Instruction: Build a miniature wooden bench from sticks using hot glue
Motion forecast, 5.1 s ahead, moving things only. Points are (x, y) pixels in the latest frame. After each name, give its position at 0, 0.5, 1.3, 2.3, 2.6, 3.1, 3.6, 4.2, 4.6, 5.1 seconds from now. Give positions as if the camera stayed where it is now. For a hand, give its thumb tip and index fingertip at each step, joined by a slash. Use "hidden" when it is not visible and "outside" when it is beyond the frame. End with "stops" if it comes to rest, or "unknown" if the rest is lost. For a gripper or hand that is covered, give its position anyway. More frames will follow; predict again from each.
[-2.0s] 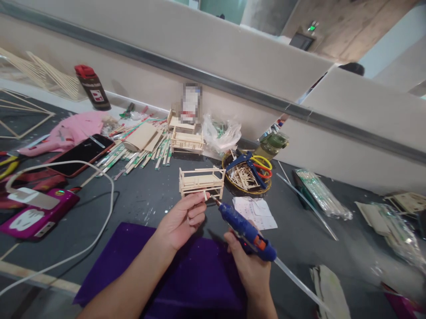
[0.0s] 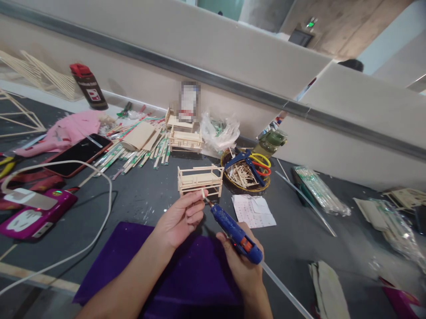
blue hot glue gun: (236, 234) (237, 234) (243, 234) (263, 226) (269, 224) stops
miniature wooden bench frame: (200, 180) (200, 180) (200, 180) (200, 180) (200, 180) (198, 181) (213, 186) (214, 182) stops
short wooden stick piece: (203, 192) (204, 193) (203, 196) (203, 196) (198, 193) (200, 214) (197, 176) stops
left hand: (203, 195)/(205, 192) (205, 195)/(204, 192) (205, 195)/(203, 194) (204, 197)/(201, 192) (201, 195)/(199, 191) (203, 211)/(201, 199) (210, 179)/(209, 176) (206, 175)/(206, 165) stops

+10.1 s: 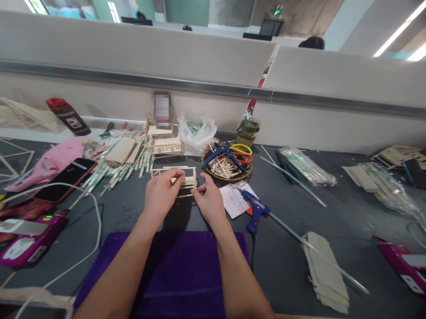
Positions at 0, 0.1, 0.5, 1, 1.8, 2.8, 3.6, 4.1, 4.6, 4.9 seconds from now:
miniature wooden bench frame: (186, 181) (186, 181) (186, 181) (186, 181) (185, 181) (186, 182) (186, 182) (183, 182) (175, 182) (175, 182)
left hand: (181, 177)/(185, 175) (181, 177)/(185, 176) (181, 177)/(185, 176) (181, 177)/(185, 175) (181, 177)/(184, 175) (181, 177)/(184, 175) (181, 177)/(185, 175) (175, 178)/(183, 173) (132, 172)/(128, 168) (142, 178)/(137, 170)

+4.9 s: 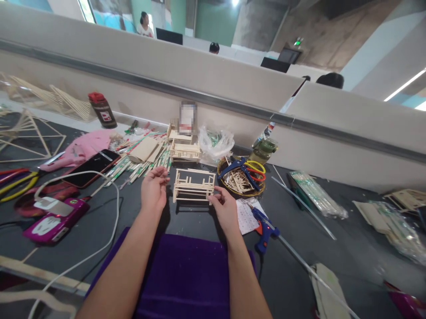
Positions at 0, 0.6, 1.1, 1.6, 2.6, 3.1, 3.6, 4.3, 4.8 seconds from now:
left hand: (166, 179)/(163, 170) (174, 170)/(181, 174) (176, 171)/(183, 176) stops
right hand: (210, 197)/(212, 188) (210, 196)/(212, 188) (211, 172)/(215, 156) (206, 180)/(205, 161) (206, 179)/(205, 161) (206, 180)/(205, 160) (207, 178)/(204, 162) (206, 177)/(204, 162) (214, 174)/(214, 161)

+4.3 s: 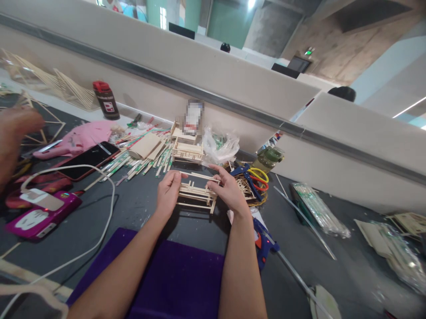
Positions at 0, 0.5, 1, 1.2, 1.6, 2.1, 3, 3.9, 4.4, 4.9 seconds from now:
blue hot glue gun: (266, 241) (266, 241) (266, 241) (266, 241) (266, 241) (266, 241) (262, 237) (267, 236) (268, 235) (265, 230)
short wooden stick piece: hidden hidden hidden (158, 173) (159, 171) (164, 170) (185, 174) stops
left hand: (180, 173)/(187, 178) (180, 173)/(187, 178) (165, 174)/(166, 165) (161, 172)/(155, 163) (167, 167)/(162, 164) (170, 169)/(166, 159) (187, 178)/(190, 174) stops
right hand: (209, 183)/(208, 166) (218, 180)/(219, 166) (219, 178)/(218, 169) (219, 178)/(217, 170) (219, 180)/(217, 171) (222, 182)/(219, 173) (269, 230)/(267, 237) (272, 248)/(275, 243) (273, 248)/(273, 241) (262, 246)/(268, 240)

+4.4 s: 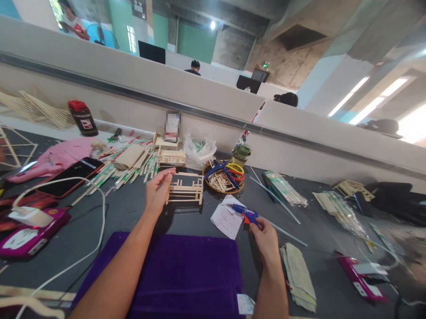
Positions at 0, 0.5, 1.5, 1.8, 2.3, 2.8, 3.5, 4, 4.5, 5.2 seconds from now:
blue hot glue gun: (248, 215) (245, 211) (245, 207) (232, 185) (219, 178) (219, 178) (215, 178) (214, 178) (215, 179) (207, 180)
short wooden stick piece: (171, 173) (171, 173) (172, 173) (173, 174) (176, 172) (180, 176) (165, 170) (166, 172) (168, 175) (165, 173)
left hand: (172, 175)/(175, 173) (172, 175)/(176, 173) (172, 175)/(176, 173) (174, 176)/(177, 174) (176, 174)/(182, 173) (180, 178)/(186, 177) (166, 171)/(170, 168) (169, 172)/(170, 171) (170, 174)/(171, 175) (166, 171)/(164, 168)
right hand: (251, 223)/(252, 219) (242, 222)/(247, 218) (238, 218)/(242, 209) (225, 196)/(226, 190) (213, 184)/(211, 184) (211, 182)/(209, 180) (207, 183)/(205, 181) (206, 182)/(205, 179) (208, 182)/(208, 179) (200, 185)/(199, 187)

